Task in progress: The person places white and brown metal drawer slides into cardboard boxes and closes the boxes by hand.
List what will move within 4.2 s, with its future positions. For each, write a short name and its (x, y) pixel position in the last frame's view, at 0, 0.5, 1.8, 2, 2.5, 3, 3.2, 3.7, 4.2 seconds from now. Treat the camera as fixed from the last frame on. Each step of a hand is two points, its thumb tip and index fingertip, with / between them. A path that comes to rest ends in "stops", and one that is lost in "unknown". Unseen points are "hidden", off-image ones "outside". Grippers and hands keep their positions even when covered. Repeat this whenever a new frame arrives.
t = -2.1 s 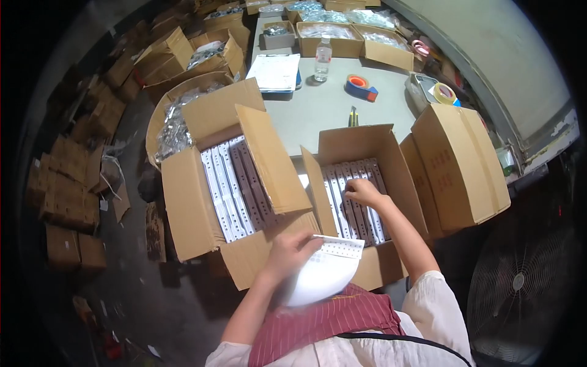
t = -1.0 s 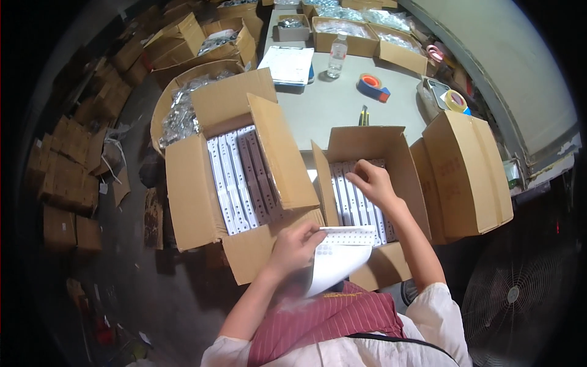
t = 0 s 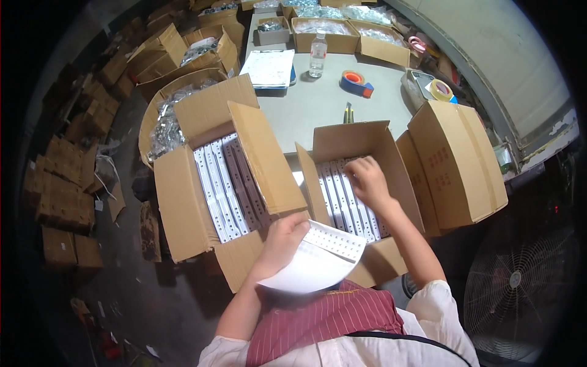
right hand: (354, 180)/(351, 178) (358, 187)/(359, 184) (367, 184)/(363, 180) (358, 178)/(365, 172) (346, 244)/(347, 216) (348, 234)/(348, 228) (347, 232)/(346, 228) (352, 221)/(351, 217) (375, 183)/(370, 174)

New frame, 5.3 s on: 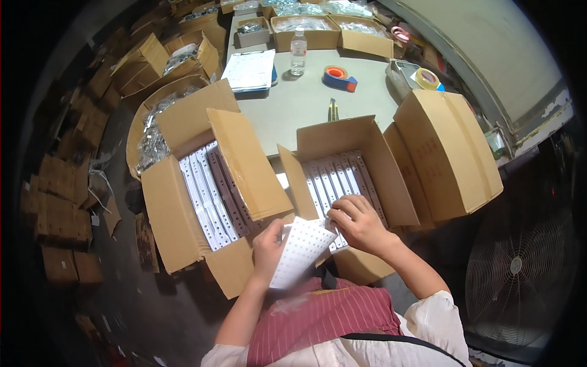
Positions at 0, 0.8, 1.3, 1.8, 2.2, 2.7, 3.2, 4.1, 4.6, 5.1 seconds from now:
white sticker sheet: (303, 250) (308, 250) (309, 248) (309, 248) (307, 247) (310, 245) (302, 255) (300, 253) (297, 247) (288, 252)
left hand: (298, 231)/(289, 230) (298, 228)/(291, 231) (299, 228)/(291, 229) (300, 231)/(292, 228) (298, 230)/(291, 229) (300, 231)/(292, 227) (295, 238)/(290, 232) (293, 242)/(290, 233) (289, 232)/(280, 231) (278, 228)/(278, 229)
right hand: (340, 221)/(336, 215) (340, 225)/(339, 223) (366, 171)/(365, 170) (371, 176)/(371, 174) (368, 175)/(369, 173) (363, 173)/(363, 169) (357, 206)/(355, 196) (365, 213)/(372, 200) (357, 220)/(363, 191) (365, 218)/(371, 183)

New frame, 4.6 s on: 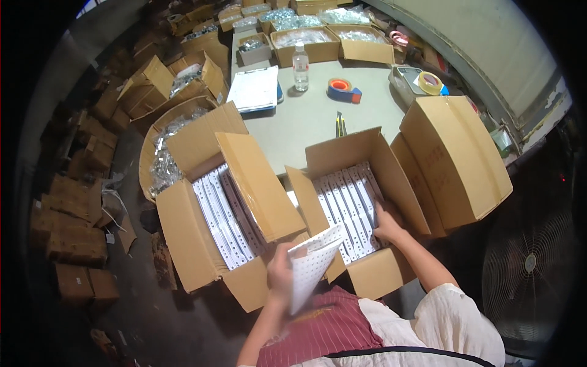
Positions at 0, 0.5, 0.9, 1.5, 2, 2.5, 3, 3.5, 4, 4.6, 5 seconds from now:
white sticker sheet: (313, 264) (304, 269) (259, 314) (186, 308) (164, 306) (173, 305) hidden hidden hidden (200, 276) (264, 292)
bundle of white drawer slides: (370, 204) (369, 197) (322, 205) (247, 193) (265, 193) (263, 193) (264, 191) (265, 187) (251, 189) (256, 190) (244, 201)
left hand: (304, 250)/(296, 249) (294, 247)/(293, 247) (247, 281)/(249, 277) (176, 286)/(180, 288) (164, 301)/(173, 283) (163, 297)/(170, 285) unknown
right hand: (371, 232)/(376, 202) (379, 230)/(383, 194) (354, 276)/(340, 207) (261, 225)/(273, 195) (252, 189)/(268, 183) (285, 208)/(283, 194) (284, 196)/(287, 187) (284, 202)/(285, 195) (269, 209)/(267, 193) (269, 223)/(266, 198) (315, 267)/(300, 253)

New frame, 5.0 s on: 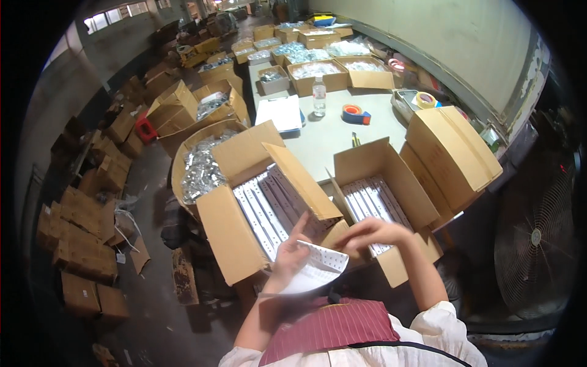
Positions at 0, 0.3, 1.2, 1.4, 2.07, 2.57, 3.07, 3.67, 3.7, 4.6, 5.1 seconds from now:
white sticker sheet: (312, 271) (311, 282) (311, 282) (316, 279) (318, 281) (332, 279) (336, 275) (344, 261) (346, 261) stops
white drawer slide pack: hidden (386, 210) (383, 206) (386, 202) (394, 179) (296, 201) (291, 192) (287, 195) stops
bundle of white drawer slides: hidden hidden hidden hidden hidden hidden hidden (378, 218) (378, 218) (288, 173) (270, 198)
left hand: (308, 251)/(309, 244) (311, 252)/(314, 251) (312, 248)/(316, 247) (319, 249)/(322, 247) (326, 253)/(328, 250) (346, 248)/(348, 242) (354, 247)/(356, 213) (350, 249)/(349, 242) (349, 249)/(349, 242) (350, 249)/(351, 236) (355, 243)/(360, 214)
right hand: (354, 244)/(340, 236) (378, 236)/(396, 214) (391, 230)/(395, 211) (394, 229)/(395, 215) (398, 199)/(401, 197) (319, 214)/(309, 205) (294, 210)/(294, 185) (376, 206)/(386, 203) (374, 218)/(389, 213) (321, 235)/(313, 195) (288, 215)/(295, 208)

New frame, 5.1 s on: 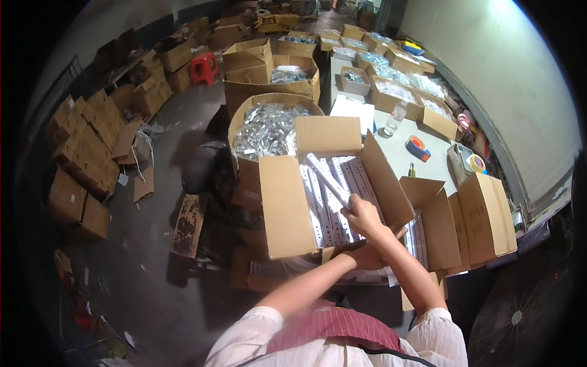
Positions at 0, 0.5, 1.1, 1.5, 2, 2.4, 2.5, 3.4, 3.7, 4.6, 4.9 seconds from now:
white sticker sheet: (379, 275) (368, 276) (369, 277) (364, 277) (363, 277) (364, 277) (364, 277) (387, 266) (370, 270) stops
bundle of white drawer slides: (335, 188) (329, 195) (328, 194) (326, 196) (327, 195) (330, 194) (327, 194) (323, 193) (332, 194) stops
left hand: (392, 260)/(406, 236) (394, 262)/(389, 256) (391, 263)/(386, 255) (391, 262)/(386, 254) (389, 262)/(382, 256) (386, 261)/(381, 256) (387, 263)/(382, 258) (389, 261)/(387, 254) (387, 259)/(388, 253) (398, 256)/(406, 229) (393, 254)/(402, 229)
right hand: (344, 211)/(353, 207) (325, 214)/(331, 194) (331, 221)/(333, 205) (327, 219)/(326, 209) (324, 231)/(322, 205) (325, 229)/(332, 208) (321, 224)/(332, 209) (314, 218)/(318, 213) (337, 207)/(338, 195) (344, 211)/(346, 207) (333, 210)/(336, 204)

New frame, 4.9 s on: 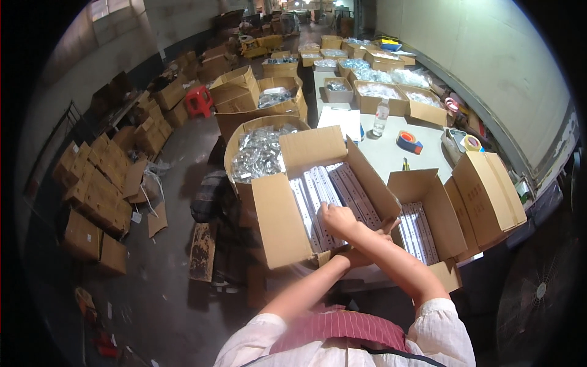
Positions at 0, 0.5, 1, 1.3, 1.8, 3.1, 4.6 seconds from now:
white drawer slide pack: hidden hidden hidden (414, 234) (399, 238) (312, 208) (309, 211)
left hand: (390, 250)/(396, 224) (385, 254)/(390, 242) (392, 254)/(399, 235) (387, 256)/(386, 251) (385, 257)/(382, 253) (388, 258)/(392, 247) (389, 255)/(399, 231)
right hand: (327, 217)/(329, 211) (313, 227)/(307, 214) (335, 231)/(331, 226) (425, 203)/(428, 197) (400, 256)/(412, 249) (320, 229)/(332, 219) (341, 239)/(343, 212)

